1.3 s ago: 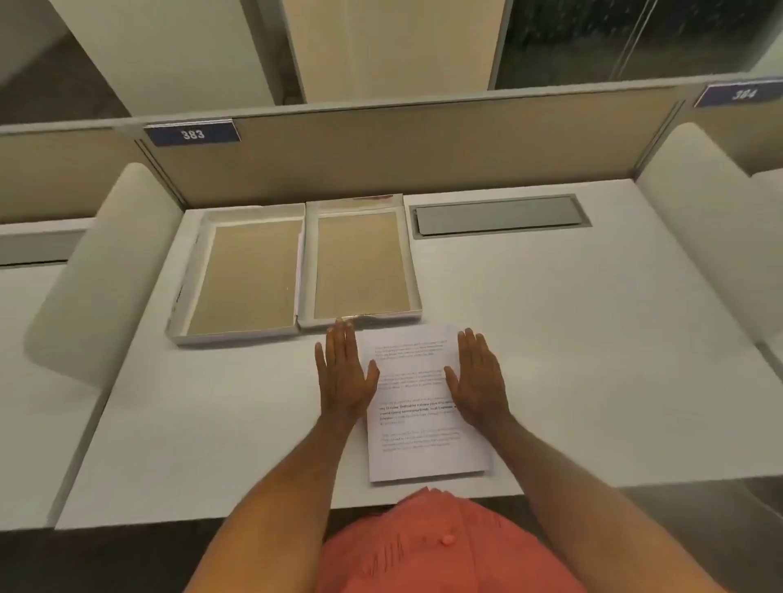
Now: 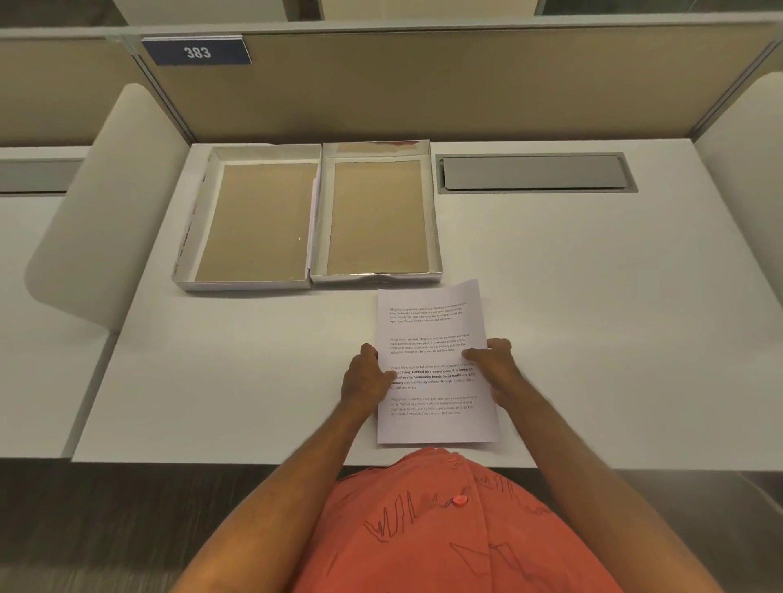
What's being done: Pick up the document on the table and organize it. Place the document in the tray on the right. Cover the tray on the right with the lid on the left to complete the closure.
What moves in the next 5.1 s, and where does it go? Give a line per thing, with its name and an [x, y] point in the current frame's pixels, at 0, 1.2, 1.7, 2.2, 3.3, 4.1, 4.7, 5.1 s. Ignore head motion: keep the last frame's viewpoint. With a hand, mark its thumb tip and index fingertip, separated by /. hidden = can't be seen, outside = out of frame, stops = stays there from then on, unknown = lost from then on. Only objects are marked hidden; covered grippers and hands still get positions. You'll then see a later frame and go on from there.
stack of printed white paper: [434, 363] [454, 343] [450, 340] [431, 274] [372, 204] stops
white cardboard box lid with floral trim: [254, 219] [254, 219] [254, 219] [254, 219] [254, 219] [254, 219] [254, 219] [241, 200]
left hand: [393, 373]/[374, 360] [417, 353]/[414, 318] [415, 361]/[409, 326] [381, 313]/[382, 297] [349, 245]/[332, 229] [311, 259]/[292, 243] [262, 284]/[247, 285] [261, 275]/[213, 267]
right hand: [465, 357]/[476, 349] [496, 358]/[496, 322] [488, 362]/[485, 335] [465, 307]/[468, 288] [411, 242]/[422, 219] [348, 248]/[345, 230] [305, 290]/[304, 272] [302, 282]/[295, 271]

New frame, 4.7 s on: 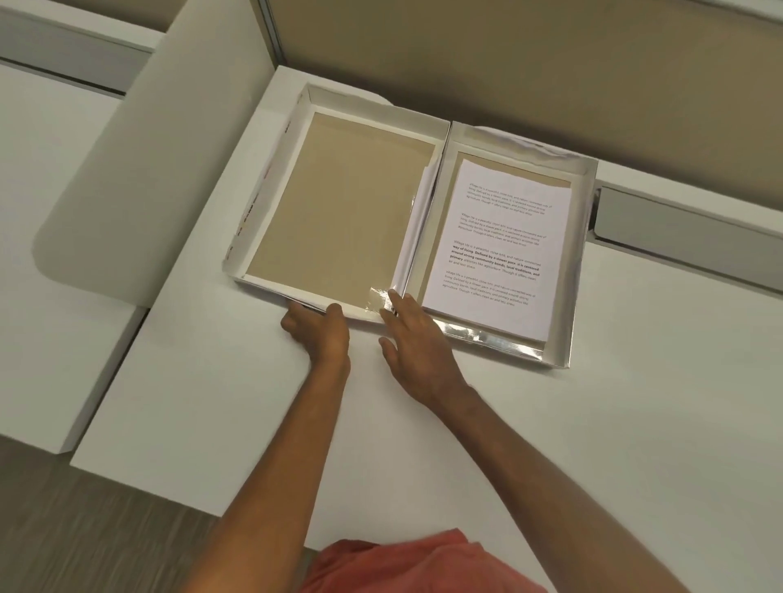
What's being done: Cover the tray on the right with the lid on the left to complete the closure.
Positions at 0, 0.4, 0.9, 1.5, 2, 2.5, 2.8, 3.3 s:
white cardboard box lid with floral trim: [339, 208] [332, 186] [468, 162] [501, 238] stops
left hand: [333, 311]/[313, 300] [338, 309]/[280, 282] [419, 322]/[400, 274] [427, 338]/[404, 282] [424, 329]/[410, 278] [419, 331]/[410, 282] stops
right hand: [387, 340]/[389, 311] [388, 332]/[380, 308] [522, 287]/[510, 274] [583, 332]/[588, 315] [583, 338]/[582, 321] [578, 350]/[561, 349] [573, 351]/[555, 355] [572, 347]/[559, 341]

